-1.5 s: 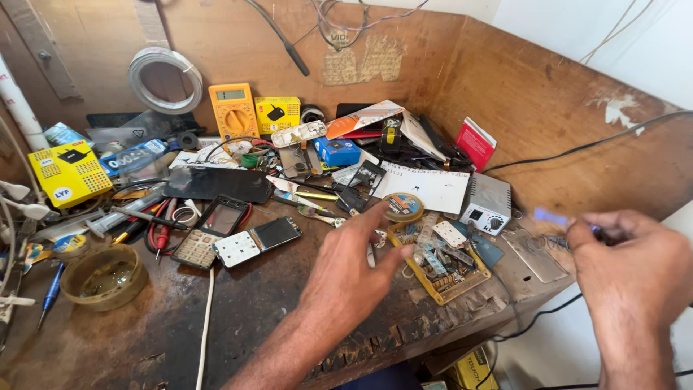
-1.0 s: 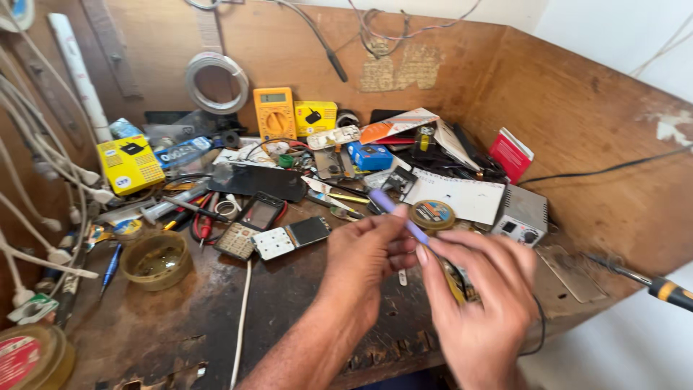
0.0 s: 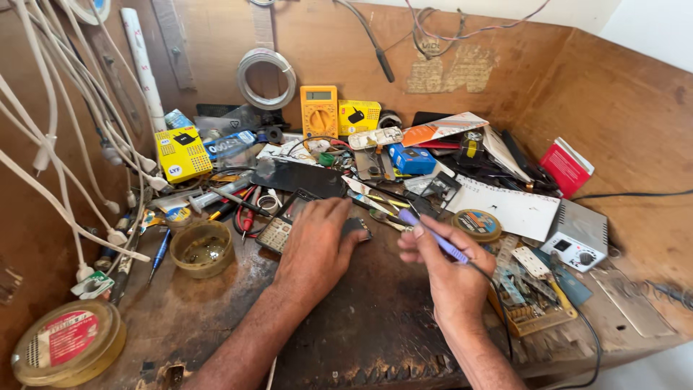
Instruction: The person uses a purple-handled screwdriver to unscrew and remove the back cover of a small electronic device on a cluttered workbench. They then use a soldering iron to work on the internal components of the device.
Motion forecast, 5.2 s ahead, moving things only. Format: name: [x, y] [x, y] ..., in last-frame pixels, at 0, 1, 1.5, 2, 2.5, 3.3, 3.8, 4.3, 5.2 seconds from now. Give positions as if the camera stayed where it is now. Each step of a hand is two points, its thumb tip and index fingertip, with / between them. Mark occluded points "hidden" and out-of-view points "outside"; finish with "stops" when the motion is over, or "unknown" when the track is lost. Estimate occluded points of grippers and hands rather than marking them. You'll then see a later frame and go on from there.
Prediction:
purple-handled soldering iron: [431, 235] [420, 247] [413, 251] [411, 253] [408, 256] stops
left hand: [361, 234]/[348, 201] [344, 246]/[341, 214] stops
right hand: [422, 230]/[419, 219] [400, 238]/[398, 223] [388, 245]/[387, 232] [387, 245]/[388, 233] stops

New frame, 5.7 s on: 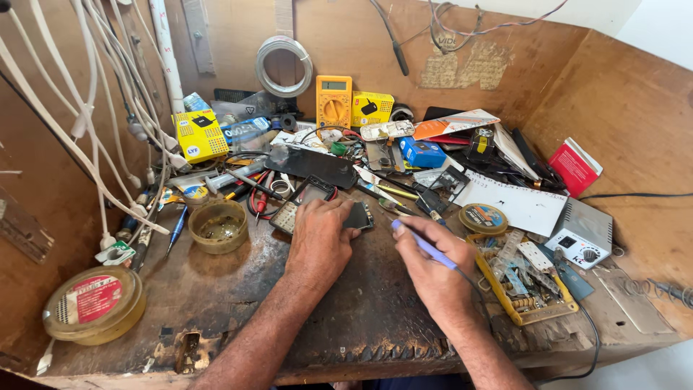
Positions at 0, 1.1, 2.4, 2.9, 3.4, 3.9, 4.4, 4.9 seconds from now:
right hand: [401, 232]/[403, 220] [396, 220]/[394, 219] [391, 224]/[390, 219] stops

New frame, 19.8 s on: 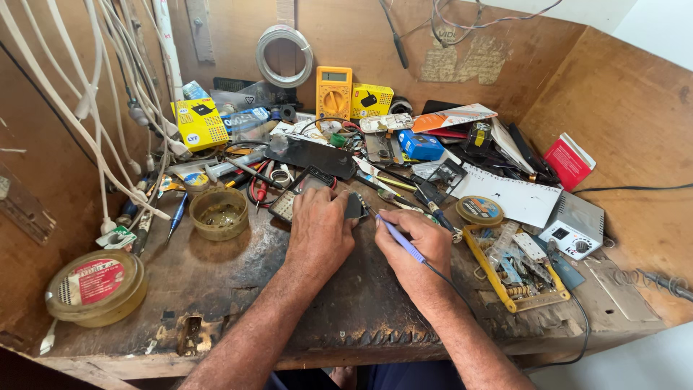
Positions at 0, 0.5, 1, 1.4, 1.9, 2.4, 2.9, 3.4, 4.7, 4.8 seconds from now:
purple-handled soldering iron: [400, 238] [399, 239] [399, 237] [400, 236] [428, 228] [423, 233] [417, 234] stops
right hand: [378, 223]/[383, 212] [378, 224]/[381, 212] [380, 224]/[383, 211] [380, 220]/[385, 209] [402, 210]/[400, 203] [393, 219]/[393, 218] [389, 219]/[391, 217] stops

